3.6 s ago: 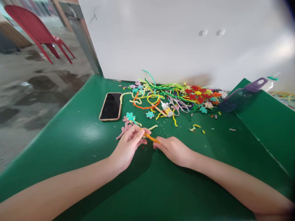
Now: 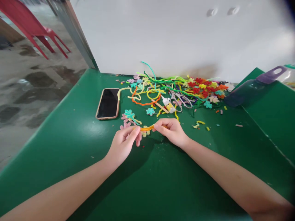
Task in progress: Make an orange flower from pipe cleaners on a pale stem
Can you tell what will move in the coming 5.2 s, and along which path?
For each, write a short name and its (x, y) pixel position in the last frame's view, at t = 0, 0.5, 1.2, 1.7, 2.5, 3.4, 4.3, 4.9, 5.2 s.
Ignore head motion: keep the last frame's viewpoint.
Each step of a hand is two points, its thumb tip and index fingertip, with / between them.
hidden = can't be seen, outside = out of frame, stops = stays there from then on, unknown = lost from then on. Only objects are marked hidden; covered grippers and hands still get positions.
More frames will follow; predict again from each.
yellow-orange pipe cleaner: (148, 129) (149, 127) (151, 128) (151, 131) (153, 134) (152, 138) (153, 143) (152, 146) (156, 134)
left hand: (140, 128)/(140, 141) (143, 130)/(147, 137) (146, 136)/(148, 146) (147, 138)/(151, 146) (133, 125)/(148, 128) (152, 146)/(151, 132) (153, 150)/(150, 151) (152, 150)/(158, 145) (152, 149)/(156, 149)
right hand: (153, 126)/(154, 133) (154, 124)/(153, 129) (155, 122)/(155, 128) (154, 127)/(152, 129) (157, 130)/(155, 132) (154, 136)/(152, 138) (153, 141)/(152, 142) (153, 139)/(152, 142) (153, 140)/(151, 132)

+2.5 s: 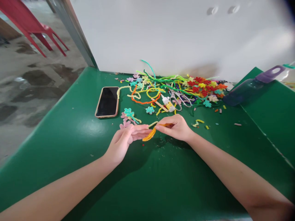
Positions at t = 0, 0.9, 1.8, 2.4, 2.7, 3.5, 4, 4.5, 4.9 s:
yellow-orange pipe cleaner: (153, 133) (152, 136) (152, 141) (152, 144) (155, 132) (154, 124) (157, 125) (157, 133) (160, 131)
left hand: (132, 123)/(148, 127) (151, 144)/(151, 130) (152, 148)/(150, 149) (152, 148)/(157, 143) (152, 147)/(156, 147) (148, 142)/(151, 143) (150, 144)/(153, 143) (158, 148)/(157, 149) (161, 148)/(156, 149)
right hand: (156, 128)/(155, 131) (154, 134)/(152, 136) (153, 139)/(151, 140) (152, 138)/(152, 140) (153, 138)/(151, 130) (162, 114)/(155, 112) (161, 113)/(155, 111) (161, 113)/(159, 114) (161, 111)/(160, 111)

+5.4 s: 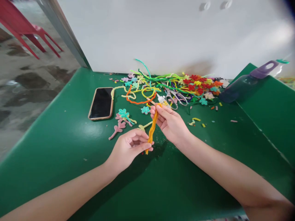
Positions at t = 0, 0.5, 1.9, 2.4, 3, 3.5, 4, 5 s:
yellow-orange pipe cleaner: (153, 128) (153, 129) (157, 135) (157, 135) (148, 127) (151, 127) (141, 134) (150, 146)
left hand: (152, 144)/(148, 141) (154, 149)/(154, 148) (156, 158)/(157, 159) (156, 158)/(158, 159) (147, 146)/(151, 147) (143, 145)/(149, 137) (132, 130)/(127, 122) (135, 131)/(131, 129)
right hand: (157, 106)/(156, 106) (154, 109)/(152, 108) (161, 113)/(156, 114) (160, 112)/(156, 114) (157, 112)/(145, 111) (150, 120)/(145, 125) (139, 139)/(138, 144) (142, 136)/(137, 144)

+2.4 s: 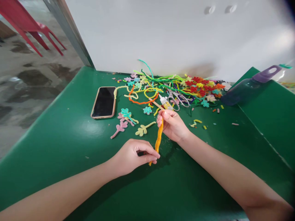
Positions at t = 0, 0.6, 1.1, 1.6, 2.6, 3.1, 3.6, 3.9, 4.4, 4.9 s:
yellow-orange pipe cleaner: (159, 135) (151, 127) (154, 127) (144, 134) (152, 146) (145, 151) (146, 147) (147, 147) (146, 146) (150, 141)
left hand: (158, 158)/(160, 159) (150, 146)/(153, 147) (145, 144)/(152, 137) (135, 129)/(130, 122) (138, 131)/(133, 128) (140, 136)/(138, 133) (141, 134)/(138, 132) (139, 133)/(136, 131) (141, 134)/(136, 130) (143, 136)/(137, 132)
right hand: (163, 113)/(159, 115) (161, 112)/(148, 112) (153, 120)/(147, 126) (142, 139)/(140, 144) (145, 136)/(139, 144) (143, 146)/(144, 143) (142, 140)/(145, 143) (139, 141)/(143, 143) (141, 139)/(144, 143) (145, 139)/(151, 146)

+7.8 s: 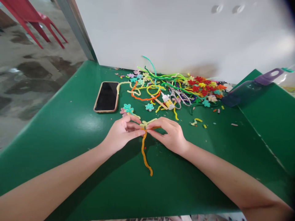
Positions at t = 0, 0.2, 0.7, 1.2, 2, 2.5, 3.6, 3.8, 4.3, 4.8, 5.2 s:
yellow-orange pipe cleaner: (145, 137) (144, 137) (146, 139) (145, 138) (143, 133) (142, 134) (144, 141) (146, 144) (144, 141) (147, 137) (146, 138)
left hand: (145, 133)/(139, 124) (144, 133)/(138, 125) (146, 136)/(140, 129) (146, 135)/(141, 126) (143, 127)/(137, 124) (143, 127)/(136, 125) (143, 131)/(131, 129) (144, 131)/(129, 131) (142, 129)/(125, 134) stops
right hand: (150, 130)/(148, 129) (151, 130)/(149, 127) (149, 132)/(148, 133) (149, 131)/(148, 132) (152, 129)/(148, 129) (149, 132)/(145, 132) (144, 138)/(143, 138) (143, 140)/(145, 136) (143, 136)/(148, 133) (146, 130)/(149, 132) (145, 137)/(144, 134)

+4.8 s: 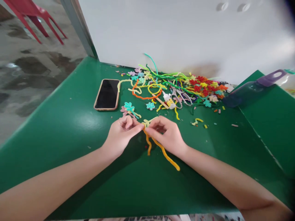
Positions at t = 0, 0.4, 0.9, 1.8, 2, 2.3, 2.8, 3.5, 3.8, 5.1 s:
yellow-orange pipe cleaner: (148, 136) (148, 137) (144, 140) (148, 134) (147, 134) (147, 134) (147, 134) (147, 134) (147, 134) (149, 124)
left hand: (143, 126)/(125, 131) (144, 127)/(125, 131) (145, 129)/(127, 133) (145, 125)/(139, 124) (145, 126)/(138, 125) (144, 126)/(138, 125) (145, 126)/(138, 125) (145, 126)/(139, 125) (145, 126)/(138, 126) (148, 132)/(146, 131)
right hand: (147, 129)/(150, 131) (147, 136)/(145, 133) (142, 140)/(146, 131) (145, 131)/(153, 127) (145, 131)/(151, 127) (146, 130)/(153, 123) (147, 130)/(153, 125) (147, 130)/(153, 124) (147, 130)/(153, 126) (149, 127)/(154, 123)

